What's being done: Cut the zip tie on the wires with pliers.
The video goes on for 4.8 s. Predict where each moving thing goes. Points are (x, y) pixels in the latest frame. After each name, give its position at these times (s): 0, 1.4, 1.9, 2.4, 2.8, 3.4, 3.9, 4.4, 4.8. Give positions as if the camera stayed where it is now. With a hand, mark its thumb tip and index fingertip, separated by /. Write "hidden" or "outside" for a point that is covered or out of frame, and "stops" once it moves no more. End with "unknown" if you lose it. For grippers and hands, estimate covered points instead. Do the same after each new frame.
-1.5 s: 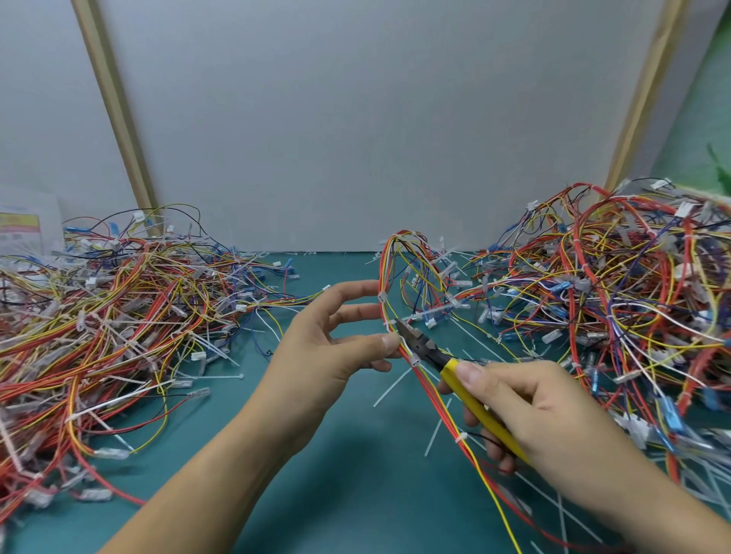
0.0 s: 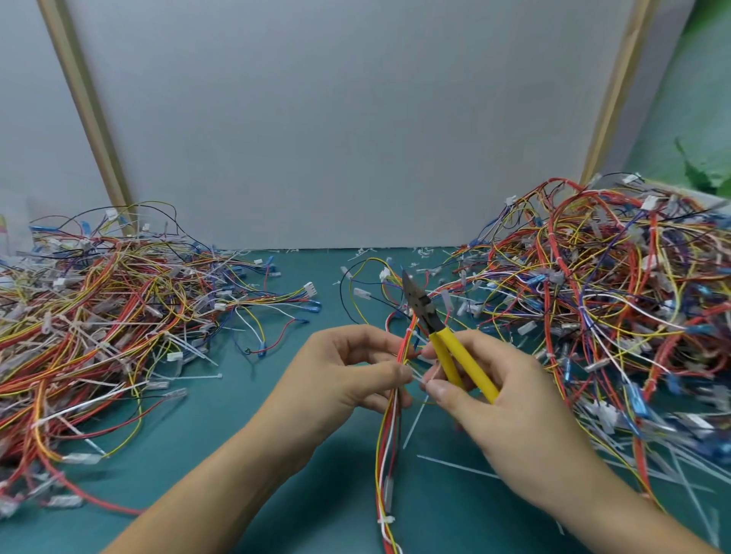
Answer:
yellow-handled cutting pliers: (447, 344) (462, 330) (414, 380) (417, 379) (419, 377) (429, 376) (427, 368) (421, 369) (457, 336)
multicolored zip-tied wire harness: (399, 383) (397, 380) (362, 342) (370, 343) (371, 343) (376, 344) (360, 351) (348, 354) (368, 381)
left hand: (412, 379)/(413, 360) (406, 386)/(404, 369) (355, 328)/(353, 316) (365, 329)/(363, 319) (367, 330)/(365, 320) (372, 333)/(369, 322) (363, 322)/(374, 328) (354, 328)/(360, 335) (389, 360)/(391, 372)
right hand: (428, 382)/(421, 360) (440, 365)/(436, 343) (419, 368)/(395, 402) (418, 355)/(397, 393) (417, 346)/(398, 393) (435, 362)/(408, 400) (434, 365)/(402, 393) (414, 350)/(398, 391) (433, 371)/(429, 351)

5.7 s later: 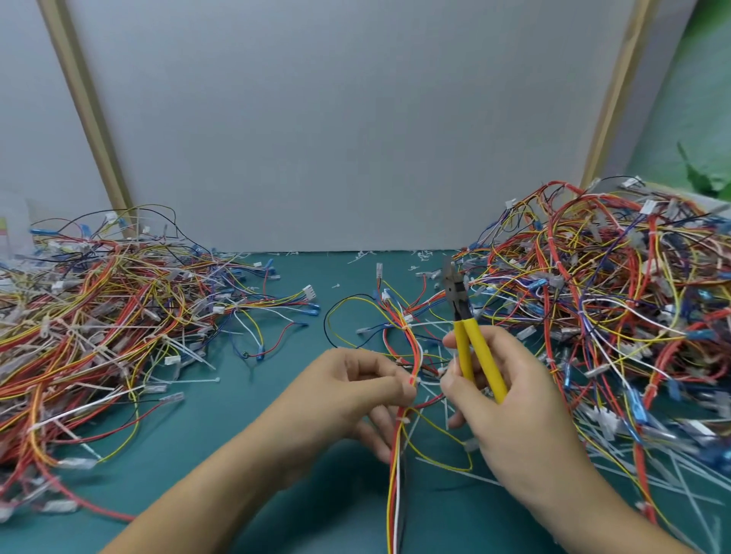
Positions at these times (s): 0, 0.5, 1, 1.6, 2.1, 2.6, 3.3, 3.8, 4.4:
yellow-handled cutting pliers: (468, 336) (426, 371) (417, 383) stops
multicolored zip-tied wire harness: (405, 402) (365, 352) (370, 352) (371, 352) (375, 353) stops
left hand: (419, 396)/(416, 403) (364, 334)/(361, 335) (369, 334)/(366, 336) (372, 334)/(369, 337) (375, 338)/(370, 340) (374, 338)/(371, 340) (377, 338)/(376, 342) (377, 337)/(381, 341) (378, 336)/(382, 340)
right hand: (442, 371)/(442, 354) (426, 346)/(405, 390) (419, 365)/(394, 407) (420, 365)/(395, 405) (424, 365)/(396, 400) (429, 368)/(400, 398) (423, 366)/(393, 402) (423, 367)/(390, 402) (427, 361)/(392, 400)

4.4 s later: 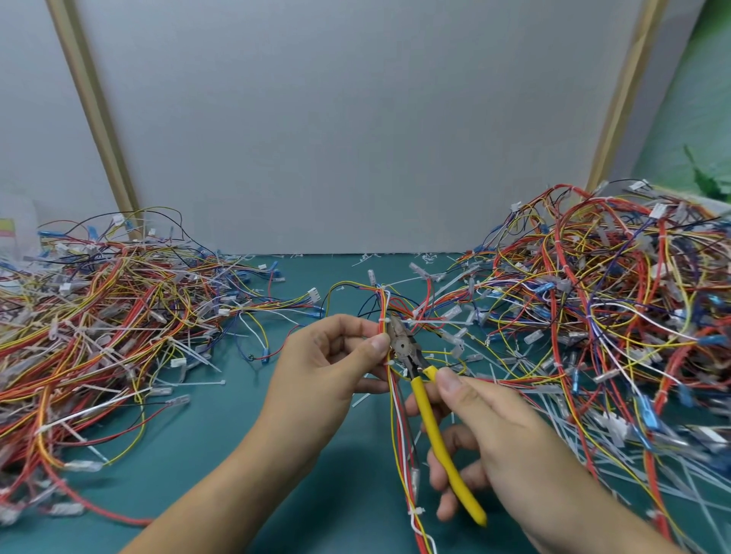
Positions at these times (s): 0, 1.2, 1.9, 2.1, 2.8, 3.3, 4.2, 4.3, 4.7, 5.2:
yellow-handled cutting pliers: (424, 386) (472, 337) (441, 369) (442, 368) (437, 362) (490, 319) (435, 386) stops
multicolored zip-tied wire harness: (386, 356) (378, 404) (364, 395) (364, 396) (359, 390) (354, 386) (342, 361) stops
left hand: (384, 340)/(388, 343) (404, 346)/(412, 374) (397, 380)/(411, 381) (410, 381)/(414, 364) (394, 380)/(395, 369) (367, 360)/(366, 361) (360, 332)/(362, 332) stops
right hand: (435, 366)/(399, 405) (441, 375)/(438, 356) (417, 416)/(412, 387) (414, 414)/(411, 390) (421, 416)/(411, 388) (480, 319)/(460, 338) (440, 368)/(396, 419) (440, 369)/(396, 420) (436, 369)/(390, 422) (436, 369)/(390, 424)

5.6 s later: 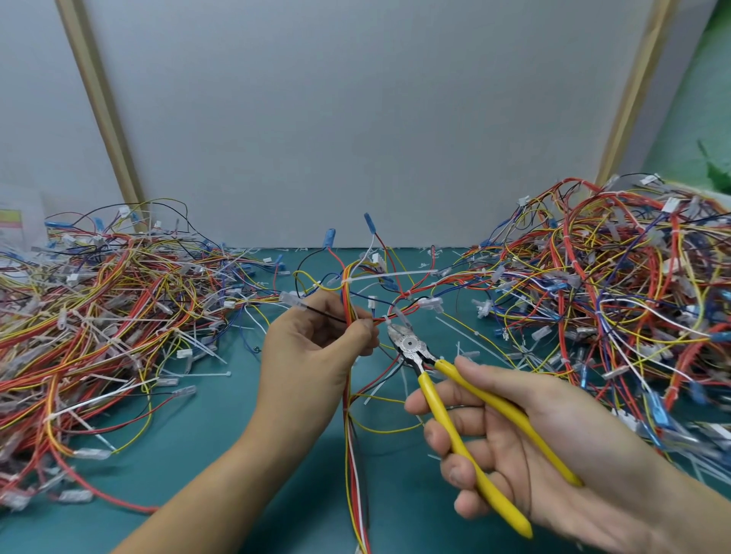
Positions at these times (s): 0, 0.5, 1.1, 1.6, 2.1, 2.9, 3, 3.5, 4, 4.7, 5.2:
yellow-handled cutting pliers: (440, 379) (438, 379) (439, 379) (445, 379) (464, 342) (476, 331) (473, 332) (453, 337) (487, 324) (444, 368) (446, 367)
multicolored zip-tied wire harness: (348, 354) (348, 353) (348, 354) (353, 355) (346, 353) (416, 404) (416, 403) (409, 403) (380, 377) (383, 369) (386, 372)
left hand: (372, 325)/(373, 326) (372, 323)/(376, 322) (368, 324)/(369, 326) (376, 327)/(377, 326) (364, 321)/(363, 328) (453, 372)/(432, 387) (449, 379)/(432, 378) (427, 376)/(412, 359) (384, 328)/(373, 316) (380, 317)/(374, 306) (385, 320)/(378, 310)
right hand: (446, 361)/(396, 417) (447, 360)/(394, 417) (451, 360)/(394, 416) (454, 361)/(419, 407) (486, 381)/(456, 385) (446, 367)/(444, 343) (444, 367)/(442, 344) (432, 372)/(431, 353) (480, 330)/(462, 334) (450, 365)/(428, 382) (451, 363)/(428, 386)

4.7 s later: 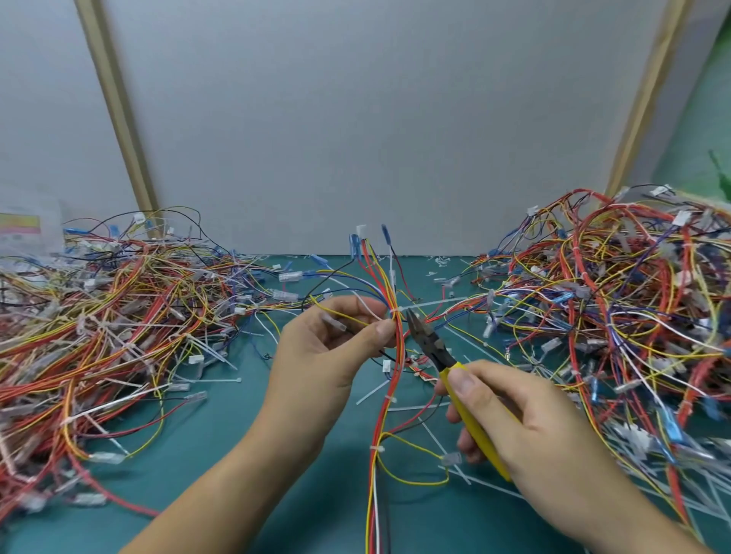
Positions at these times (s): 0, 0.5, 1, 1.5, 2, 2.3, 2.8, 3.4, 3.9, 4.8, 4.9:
yellow-handled cutting pliers: (456, 379) (458, 378) (458, 379) (458, 380) (488, 351) (506, 336) (532, 319) (539, 321) (498, 333) (485, 345) (482, 348)
multicolored zip-tied wire harness: (394, 379) (397, 382) (398, 383) (398, 386) (403, 393) (450, 396) (493, 402) (497, 392) (432, 405) (451, 421) (452, 421)
left hand: (392, 327)/(385, 316) (396, 330)/(389, 320) (399, 332)/(391, 321) (398, 335)/(392, 323) (405, 345)/(396, 325) (464, 427)/(466, 335) (336, 300)/(344, 285) (408, 360)/(424, 371) (429, 358)/(417, 352) (453, 394)/(447, 360) (448, 396)/(446, 361)
right hand: (462, 377)/(439, 393) (463, 375)/(439, 397) (461, 374)/(438, 397) (462, 377)/(439, 399) (483, 359)/(454, 372) (474, 369)/(461, 345) (503, 357)/(484, 330) (506, 339)/(509, 330) (456, 379)/(457, 353) (450, 382)/(455, 363) (448, 387)/(453, 370)

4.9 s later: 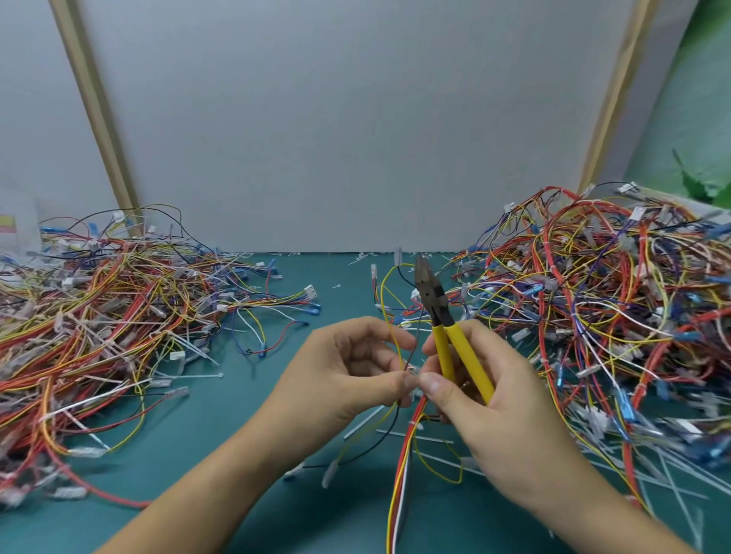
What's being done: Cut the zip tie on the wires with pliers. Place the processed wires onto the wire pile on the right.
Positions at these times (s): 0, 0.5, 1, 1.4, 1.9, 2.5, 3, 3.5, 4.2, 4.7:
yellow-handled cutting pliers: (449, 336) (464, 330) (439, 348) (423, 374) (423, 371) (423, 372) (437, 353) (459, 321) (404, 536) (404, 536)
multicolored zip-tied wire harness: (420, 406) (430, 405) (391, 373) (375, 370) (373, 370) (373, 371) (368, 375) (306, 273) (347, 174) (394, 228)
left hand: (417, 382)/(416, 350) (417, 388)/(418, 355) (357, 313)/(354, 295) (363, 312)/(360, 293) (368, 318)/(365, 301) (371, 321)/(368, 303) (377, 320)/(340, 329) (329, 182)/(354, 196) outside (294, 46)/(314, 84)
right hand: (418, 374)/(421, 357) (428, 368)/(435, 349) (450, 333)/(417, 357) (427, 366)/(403, 384) (427, 357)/(401, 376) (427, 360)/(405, 388) (435, 357)/(413, 372) (458, 318)/(438, 336) (428, 334)/(364, 380) (526, 375)/(456, 434)

